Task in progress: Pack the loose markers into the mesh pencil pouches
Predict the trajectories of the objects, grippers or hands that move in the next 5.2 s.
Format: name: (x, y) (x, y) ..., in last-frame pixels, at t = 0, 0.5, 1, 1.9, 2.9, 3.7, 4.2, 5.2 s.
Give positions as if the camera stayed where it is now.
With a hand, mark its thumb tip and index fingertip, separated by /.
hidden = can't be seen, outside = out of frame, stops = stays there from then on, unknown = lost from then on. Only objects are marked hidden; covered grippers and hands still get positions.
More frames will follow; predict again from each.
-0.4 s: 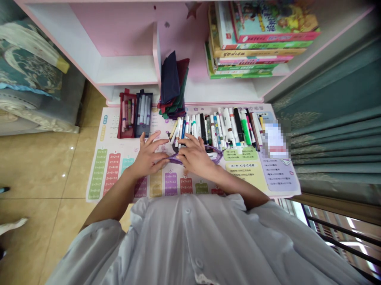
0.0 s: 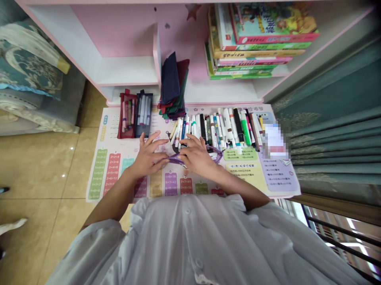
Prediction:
right hand: (180, 155)/(181, 160) (181, 155)/(182, 160) (183, 154)/(184, 159) (187, 153)/(188, 160) (191, 153)/(193, 159) (195, 152)/(197, 159) (197, 152)/(199, 159) (201, 152)/(203, 158)

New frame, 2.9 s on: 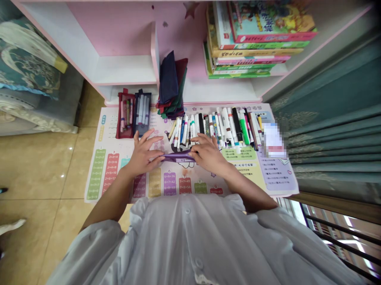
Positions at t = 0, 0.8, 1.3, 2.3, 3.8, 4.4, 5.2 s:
right hand: (190, 152)/(192, 158) (194, 152)/(196, 158) (196, 151)/(198, 158) (200, 151)/(202, 158) (208, 150)/(211, 157) (211, 149)/(213, 156) (213, 150)/(217, 156)

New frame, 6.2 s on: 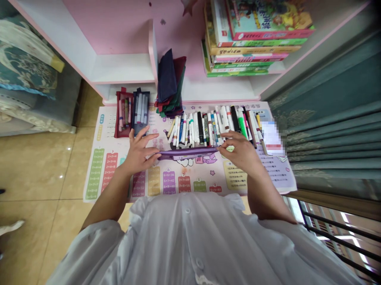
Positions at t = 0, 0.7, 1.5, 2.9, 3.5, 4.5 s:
purple mesh pouch with markers: (189, 153) (189, 153) (181, 154) (133, 116) (130, 103) (134, 110)
right hand: (218, 147)/(222, 153) (220, 147)/(223, 152) (196, 155)/(195, 153) (181, 164)/(178, 164) (176, 168)/(175, 169) (177, 167)/(176, 169)

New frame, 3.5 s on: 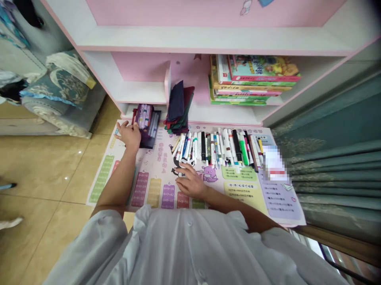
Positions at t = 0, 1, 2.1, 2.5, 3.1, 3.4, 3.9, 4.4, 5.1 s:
navy blue mesh pouch: (176, 101) (176, 101) (185, 107) (195, 165) (191, 175) (191, 174) (188, 170) (185, 170) (181, 168)
left hand: (135, 124)/(139, 128) (165, 111)/(161, 117) (169, 132)/(164, 133) (164, 169)/(162, 172) (168, 175)/(164, 176) (173, 174)/(171, 173) (164, 168)/(162, 169) (171, 168)/(168, 169) (199, 168)/(196, 169)
right hand: (178, 181)/(177, 182) (179, 181)/(177, 182) (181, 181)/(178, 181) (188, 183)/(185, 179) (187, 175)/(189, 177) (186, 175)/(188, 176) (200, 172)/(204, 163) (202, 170)/(203, 168) (202, 171)/(203, 170)

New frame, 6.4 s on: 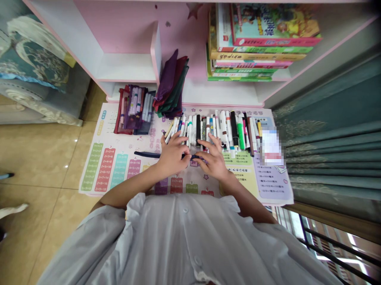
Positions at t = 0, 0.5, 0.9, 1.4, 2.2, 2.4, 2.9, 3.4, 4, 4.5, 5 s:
left hand: (188, 156)/(187, 158) (187, 156)/(185, 159) (184, 156)/(183, 160) (183, 156)/(181, 159) (178, 155)/(177, 159) (177, 155)/(176, 159) (174, 154)/(172, 158) (171, 154)/(169, 159) (168, 154)/(165, 158) (164, 153)/(162, 157) (160, 152)/(159, 156)

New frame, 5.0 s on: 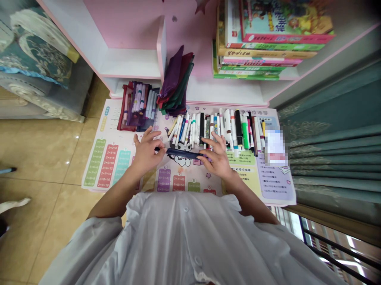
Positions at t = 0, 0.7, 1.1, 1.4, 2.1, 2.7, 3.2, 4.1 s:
left hand: (164, 149)/(162, 153) (159, 148)/(157, 151) (156, 147)/(154, 151) (154, 147)/(152, 151) (147, 144)/(145, 148) (144, 144)/(142, 147) (143, 144)/(141, 147) (140, 143)/(138, 146)

